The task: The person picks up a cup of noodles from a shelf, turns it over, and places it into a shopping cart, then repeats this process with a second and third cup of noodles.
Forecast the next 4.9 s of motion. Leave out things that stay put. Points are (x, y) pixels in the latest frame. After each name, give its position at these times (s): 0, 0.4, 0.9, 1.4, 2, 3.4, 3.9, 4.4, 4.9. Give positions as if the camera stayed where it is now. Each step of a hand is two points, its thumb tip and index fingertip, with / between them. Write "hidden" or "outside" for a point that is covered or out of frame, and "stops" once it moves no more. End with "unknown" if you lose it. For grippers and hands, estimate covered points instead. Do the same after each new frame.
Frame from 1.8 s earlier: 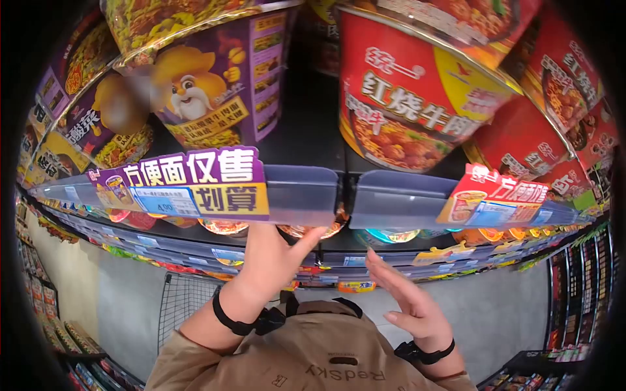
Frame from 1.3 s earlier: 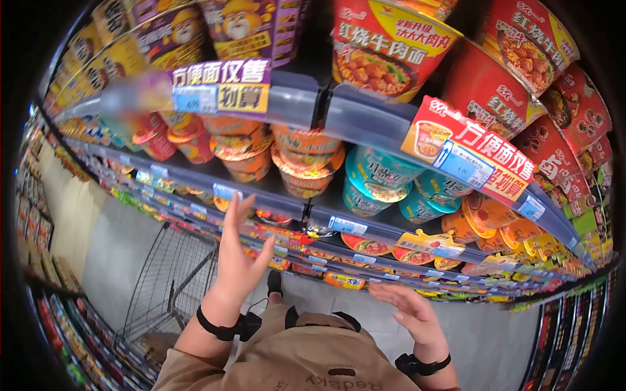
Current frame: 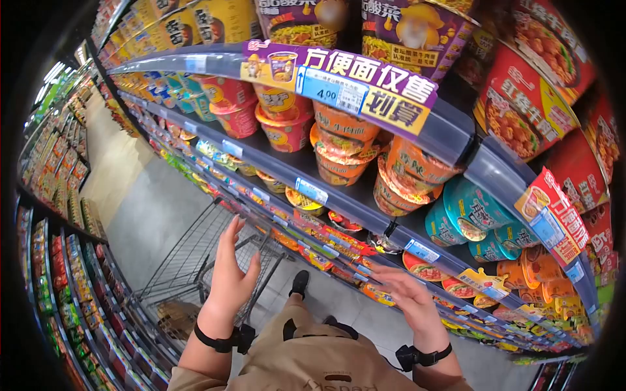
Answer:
orange noodle cup: (344, 128) (344, 128) (333, 135) (322, 143) (295, 278) (131, 374) (140, 366) (166, 313) (222, 305)
left hand: (255, 257)/(236, 219) (286, 162)/(282, 119) (309, 155)/(317, 127) (300, 191)/(286, 128) (292, 308)/(257, 258) outside/(114, 371) (146, 386)/(125, 356) (162, 322)/(164, 316) (218, 307)/(223, 312)
right hand: (391, 297)/(381, 276) (366, 228)/(362, 182) (350, 202)/(355, 165) (344, 241)/(328, 203) (367, 333)/(341, 289) (145, 380)/(146, 368) (151, 367)/(155, 365) (168, 308)/(175, 305) (218, 298)/(225, 296)

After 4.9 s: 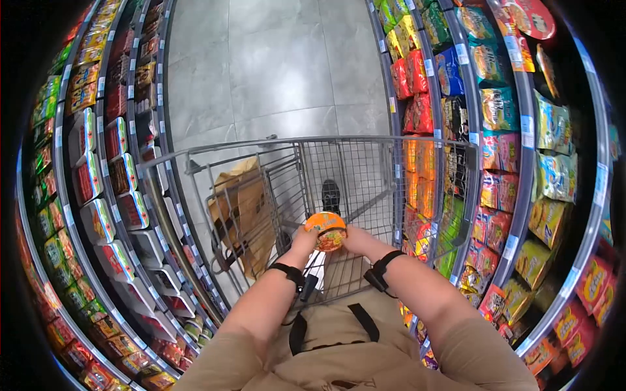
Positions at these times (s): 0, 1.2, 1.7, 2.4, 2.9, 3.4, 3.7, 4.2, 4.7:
left hand: (315, 227)/(311, 228) (242, 309)/(241, 294) (247, 330)/(249, 320) (403, 379)/(411, 370) outside outside/(535, 388) outside/(526, 390) outside outside
right hand: (338, 234)/(344, 231) (392, 323)/(388, 313) (385, 379)/(385, 372) outside outside outside outside outside outside

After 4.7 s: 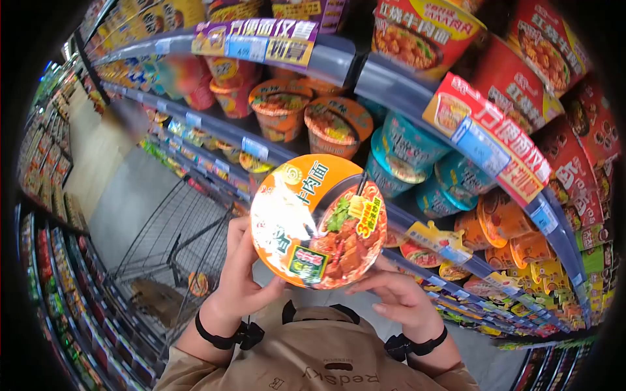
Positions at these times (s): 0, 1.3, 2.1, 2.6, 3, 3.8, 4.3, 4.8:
orange noodle cup: (318, 221) (160, 372) (142, 323) (179, 282) (190, 284) stops
left hand: (285, 275)/(262, 207) (153, 380)/(150, 382) (133, 331)/(134, 334) (175, 292)/(176, 296) (190, 296)/(193, 301) (151, 303)/(154, 298) (155, 331)/(156, 326) (162, 325)/(163, 322)
right hand: (375, 309)/(352, 288) (172, 371)/(182, 372) (151, 318)/(160, 321) (182, 279)/(189, 277) (192, 279)/(197, 277) (182, 263)/(183, 264) (245, 323)/(245, 320) (279, 345)/(277, 341)

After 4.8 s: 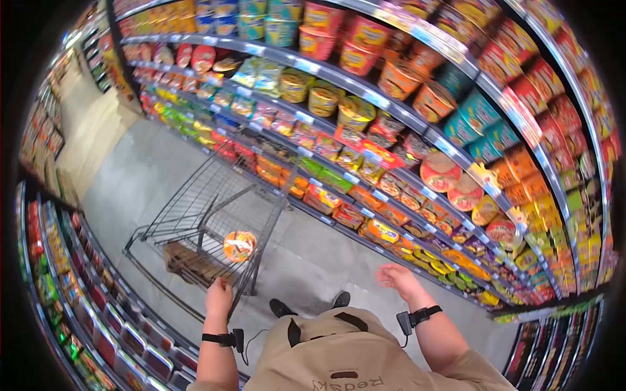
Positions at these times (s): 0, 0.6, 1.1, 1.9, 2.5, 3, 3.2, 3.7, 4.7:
teal noodle cup: (479, 110) (479, 110) (479, 110) (481, 119) (494, 128) (480, 182) (461, 200) (367, 256) (224, 246)
left hand: (227, 284)/(225, 282) (356, 244)/(356, 239) (424, 186)/(435, 177) (467, 104)/(470, 107) (481, 143)/(477, 112) (473, 204)/(470, 182) (455, 211)/(448, 208) (358, 275)/(342, 290) (216, 260)/(222, 269)
right hand: (386, 269)/(380, 268) (455, 284)/(451, 281) (473, 237)/(470, 236) (502, 130)/(495, 129) (508, 141)/(501, 146) (490, 202)/(490, 209) (474, 219)/(476, 226) (393, 257)/(396, 264) (234, 236)/(245, 241)

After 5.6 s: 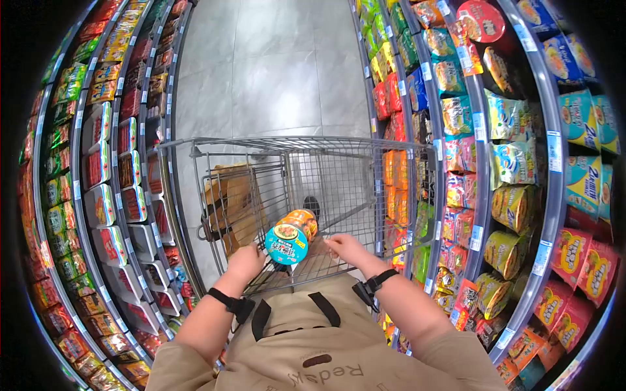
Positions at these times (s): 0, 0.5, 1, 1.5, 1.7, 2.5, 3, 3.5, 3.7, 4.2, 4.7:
left hand: (261, 253)/(255, 253) (235, 274)/(231, 272) (250, 311)/(244, 307) (293, 332)/(286, 329) (326, 349)/(319, 345) (441, 389)/(433, 389) outside outside outside outside outside
right hand: (324, 242)/(329, 249) (369, 299)/(363, 306) (364, 374)/(353, 376) outside outside outside outside outside outside outside outside

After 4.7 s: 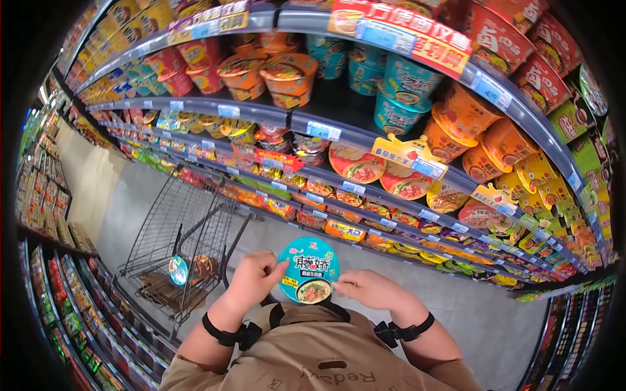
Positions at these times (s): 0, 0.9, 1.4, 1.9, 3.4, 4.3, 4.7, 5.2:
teal noodle cup: (308, 271) (154, 327) (149, 270) (187, 229) (204, 243) stops
left hand: (287, 265)/(269, 276) (149, 340)/(151, 343) (143, 284)/(144, 290) (187, 242)/(185, 246) (145, 267)/(148, 262) (163, 258)/(165, 266) (231, 215)/(230, 226) (250, 150)/(248, 163)
right hand: (335, 287)/(340, 292) (164, 325)/(175, 327) (156, 261)/(165, 264) (188, 220)/(195, 220) (193, 206)/(194, 209) (274, 260)/(277, 272) (361, 257)/(359, 269) (355, 190)/(355, 204)

